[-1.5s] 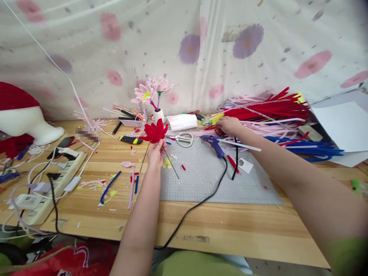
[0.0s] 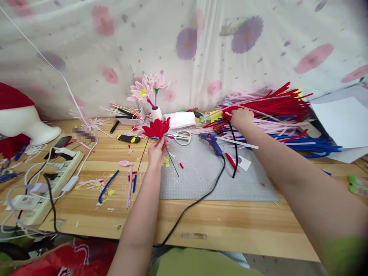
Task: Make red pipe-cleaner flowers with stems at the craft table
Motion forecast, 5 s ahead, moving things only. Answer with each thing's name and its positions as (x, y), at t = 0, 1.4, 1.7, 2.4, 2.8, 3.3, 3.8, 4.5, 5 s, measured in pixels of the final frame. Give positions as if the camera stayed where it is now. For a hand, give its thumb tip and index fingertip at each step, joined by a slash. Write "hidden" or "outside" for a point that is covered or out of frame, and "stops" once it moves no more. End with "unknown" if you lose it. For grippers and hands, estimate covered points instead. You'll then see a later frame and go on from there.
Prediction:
red pipe-cleaner flower on wire stem: (156, 130) (142, 124) (140, 129) (147, 132) (149, 129) (149, 128) (146, 135) (156, 135) (143, 130)
long pink pipe cleaner: hidden (189, 101) (189, 167) hidden hidden hidden hidden hidden hidden
long red pipe cleaner: hidden hidden hidden hidden hidden (178, 78) (188, 180) (189, 175) (187, 171)
long red pipe cleaner: hidden hidden hidden hidden hidden (178, 78) (189, 181) (191, 176) (188, 172)
left hand: (165, 137)/(165, 137) (150, 129)/(152, 132) (150, 136)/(153, 136) (154, 138)/(156, 138) (156, 138)/(159, 137) (158, 137)/(160, 136) (156, 143)/(158, 142) (165, 142)/(167, 142) (154, 135)/(157, 135)
right hand: (232, 117)/(233, 115) (179, 79)/(178, 79) (153, 131)/(160, 133) (230, 120)/(229, 119) (223, 113)/(223, 113) (180, 79)/(181, 80) (159, 149)/(161, 149) (165, 149)/(166, 145) (166, 148)/(166, 154)

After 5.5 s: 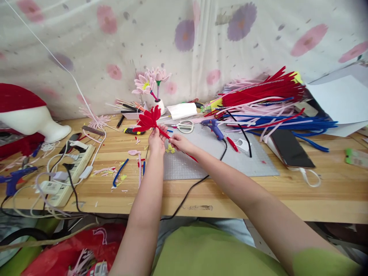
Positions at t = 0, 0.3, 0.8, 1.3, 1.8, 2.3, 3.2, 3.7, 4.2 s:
red pipe-cleaner flower on wire stem: (149, 120) (141, 127) (126, 129) (114, 132) (110, 139) (129, 135) (141, 126) (160, 124) (168, 125)
long red pipe cleaner: (189, 155) (189, 156) (174, 138) (166, 139) (168, 134) (169, 134) (179, 144) (190, 165) (194, 170)
long red pipe cleaner: (191, 156) (190, 157) (174, 138) (166, 139) (168, 134) (169, 134) (179, 144) (190, 165) (194, 170)
left hand: (157, 127)/(160, 126) (151, 131)/(152, 130) (137, 131)/(138, 130) (126, 134)/(129, 133) (125, 136)/(127, 137) (141, 136)/(142, 135) (155, 128)/(156, 126) (172, 132)/(171, 131) (179, 136)/(176, 135)

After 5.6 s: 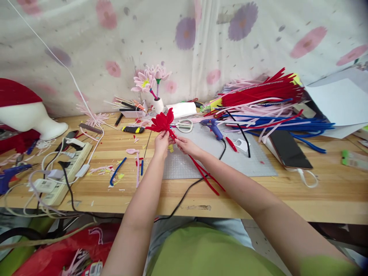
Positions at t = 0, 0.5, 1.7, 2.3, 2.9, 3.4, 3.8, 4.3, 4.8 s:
red pipe-cleaner flower on wire stem: (162, 123) (163, 125) (162, 125) (162, 125) (161, 124) (162, 123) (161, 122) (157, 122) (151, 120)
long red pipe cleaner: (197, 166) (197, 164) (199, 165) (197, 162) (198, 162) (198, 162) (198, 164) (197, 161) (198, 154)
long red pipe cleaner: (200, 166) (200, 165) (200, 165) (199, 162) (199, 162) (199, 162) (199, 164) (198, 161) (200, 154)
left hand: (171, 130)/(171, 131) (173, 133)/(173, 132) (171, 131)/(171, 130) (171, 130)/(171, 133) (171, 130)/(171, 132) (173, 128)/(171, 132) (171, 127)/(170, 130) (169, 126)/(167, 129) (161, 123)/(162, 128)

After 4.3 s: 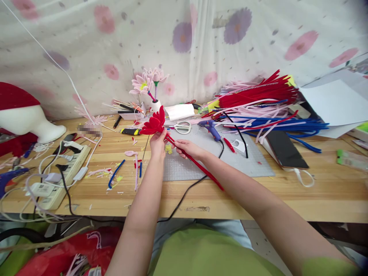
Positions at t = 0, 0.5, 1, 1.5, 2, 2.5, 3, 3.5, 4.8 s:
red pipe-cleaner flower on wire stem: (155, 124) (149, 122) (155, 126) (161, 129) (160, 128) (150, 133) (151, 141) (136, 138) (132, 140)
long red pipe cleaner: (195, 163) (197, 155) (219, 109) (253, 90) (286, 82) (254, 118) (199, 168) (135, 190) (141, 183)
long red pipe cleaner: (196, 163) (198, 155) (219, 107) (250, 92) hidden hidden hidden hidden hidden
left hand: (167, 128)/(165, 131) (159, 125)/(160, 130) (160, 133)/(161, 136) (167, 136)/(167, 138) (166, 132)/(166, 138) (160, 135)/(161, 142) (169, 145)/(165, 147) (150, 143)/(148, 145) (147, 141)/(144, 145)
right hand: (173, 142)/(173, 148) (177, 142)/(179, 147) (208, 110)/(208, 113) (227, 101)/(224, 100) (229, 95)/(229, 93) (203, 121)/(199, 120) (169, 155)/(172, 157) (183, 152)/(185, 152) (174, 141)/(175, 139)

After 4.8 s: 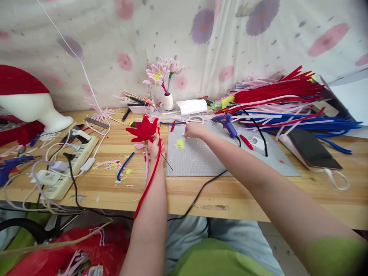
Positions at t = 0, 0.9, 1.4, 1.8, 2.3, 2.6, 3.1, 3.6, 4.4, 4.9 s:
red pipe-cleaner flower on wire stem: (144, 130) (142, 131) (149, 129) (149, 129) (145, 121) (175, 125) (186, 128) (181, 128) stops
long red pipe cleaner: (151, 176) (151, 179) (153, 178) (155, 178) (176, 167) (175, 175) (184, 179) stops
blue hot glue gun: (225, 123) (225, 123) (225, 123) (225, 123) (225, 123) (225, 123) (225, 120) (234, 125) (216, 135) (216, 135)
left hand: (160, 132)/(156, 136) (159, 132)/(156, 136) (166, 133)/(161, 136) (165, 131)/(161, 135) (164, 124)/(160, 129) (189, 136)/(181, 136) (198, 146)/(188, 140) (195, 145)/(183, 138) stops
right hand: (186, 136)/(186, 133) (168, 124)/(168, 123) (177, 130)/(175, 131) (194, 134)/(194, 130) (179, 134)/(181, 126) (206, 129)/(204, 133) (220, 127)/(225, 124) (228, 129)/(226, 133) (210, 141)/(215, 144) (209, 141)/(214, 144)

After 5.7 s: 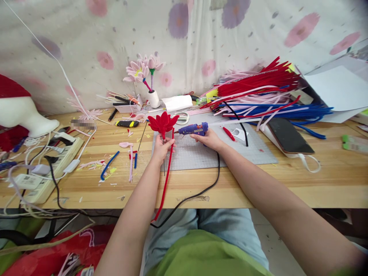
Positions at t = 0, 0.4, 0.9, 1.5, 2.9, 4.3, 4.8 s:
red pipe-cleaner flower on wire stem: (163, 124) (164, 124) (164, 124) (164, 124) (149, 124) (150, 121) (157, 121)
long red pipe cleaner: (167, 175) (167, 176) (167, 175) (168, 175) (167, 175) (166, 175) (204, 97)
blue hot glue gun: (195, 130) (196, 128) (197, 128) (197, 127) (209, 118) (209, 124) hidden
left hand: (176, 140)/(166, 134) (176, 140)/(167, 134) (177, 140)/(167, 135) (176, 140)/(167, 135) (169, 137)/(159, 133) (169, 137)/(161, 129) (162, 134)/(164, 130)
right hand: (189, 136)/(194, 137) (189, 134)/(196, 137) (190, 134)/(197, 137) (191, 132)/(197, 136) (208, 118)/(212, 123) (173, 139)/(172, 139) (180, 114)/(182, 116)

